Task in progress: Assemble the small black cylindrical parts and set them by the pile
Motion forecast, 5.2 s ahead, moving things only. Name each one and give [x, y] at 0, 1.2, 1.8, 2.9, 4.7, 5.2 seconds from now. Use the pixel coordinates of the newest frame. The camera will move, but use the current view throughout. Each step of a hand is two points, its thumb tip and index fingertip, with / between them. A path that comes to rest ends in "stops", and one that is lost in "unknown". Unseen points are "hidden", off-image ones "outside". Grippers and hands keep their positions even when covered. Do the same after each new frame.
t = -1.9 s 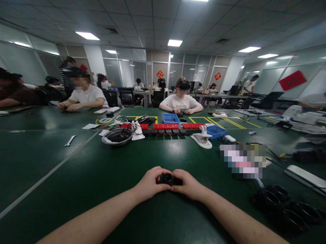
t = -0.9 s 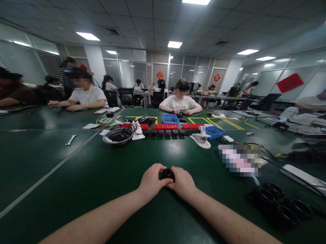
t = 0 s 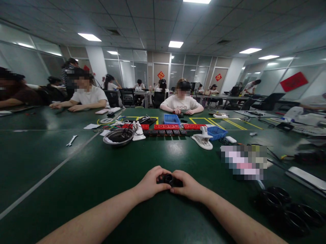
right hand: [172, 192]/[170, 184] [168, 186]/[173, 181] [168, 189]/[170, 182] [171, 190]/[174, 182] unknown

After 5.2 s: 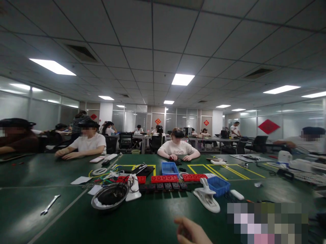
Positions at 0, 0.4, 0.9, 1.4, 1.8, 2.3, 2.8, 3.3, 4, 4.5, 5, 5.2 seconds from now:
right hand: [176, 241]/[171, 225] outside outside outside outside outside outside outside outside outside outside outside

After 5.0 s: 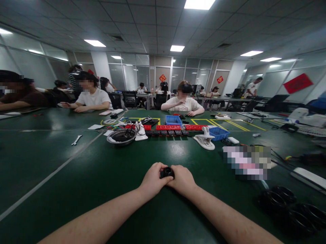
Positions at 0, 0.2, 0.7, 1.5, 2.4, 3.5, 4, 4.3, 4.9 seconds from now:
left hand: [171, 178]/[168, 170] [170, 180]/[170, 171] [170, 182]/[172, 173] [170, 182]/[172, 173] [170, 182]/[169, 173] [172, 183]/[172, 173] [173, 185]/[171, 174] [173, 182]/[170, 173] [171, 184]/[173, 174]
right hand: [167, 180]/[172, 175] [167, 185]/[169, 175] [172, 186]/[170, 181] [174, 184]/[170, 180] [167, 187]/[169, 177] [171, 187]/[171, 181] [170, 187]/[171, 181] [169, 187]/[173, 178] [172, 188]/[171, 181]

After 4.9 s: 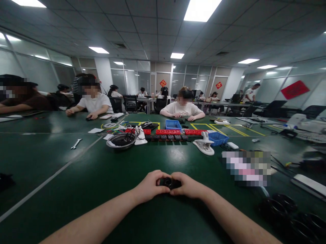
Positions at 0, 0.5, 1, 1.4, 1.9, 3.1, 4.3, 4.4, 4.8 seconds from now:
right hand: [171, 194]/[170, 186] [172, 194]/[169, 188] [172, 194]/[171, 187] [166, 187]/[172, 182] [169, 192]/[167, 183] stops

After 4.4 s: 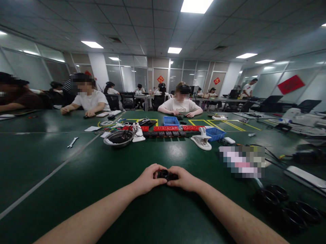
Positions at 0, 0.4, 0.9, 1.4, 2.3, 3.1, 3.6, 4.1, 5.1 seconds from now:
right hand: [168, 184]/[167, 179] [168, 185]/[168, 180] [168, 186]/[166, 179] [165, 186]/[168, 178] [170, 191]/[168, 183] [170, 190]/[168, 185] [165, 182]/[169, 176] [168, 189]/[167, 181] [169, 188]/[167, 183]

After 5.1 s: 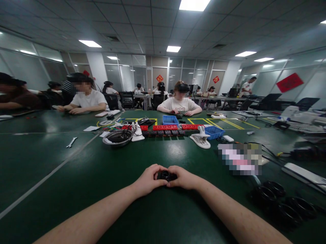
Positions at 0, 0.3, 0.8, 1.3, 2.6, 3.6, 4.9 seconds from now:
right hand: [168, 186]/[166, 181] [167, 187]/[167, 180] [162, 178]/[169, 175] [167, 186]/[165, 178] [167, 184]/[167, 178] [166, 184]/[167, 179] [163, 182]/[168, 175]

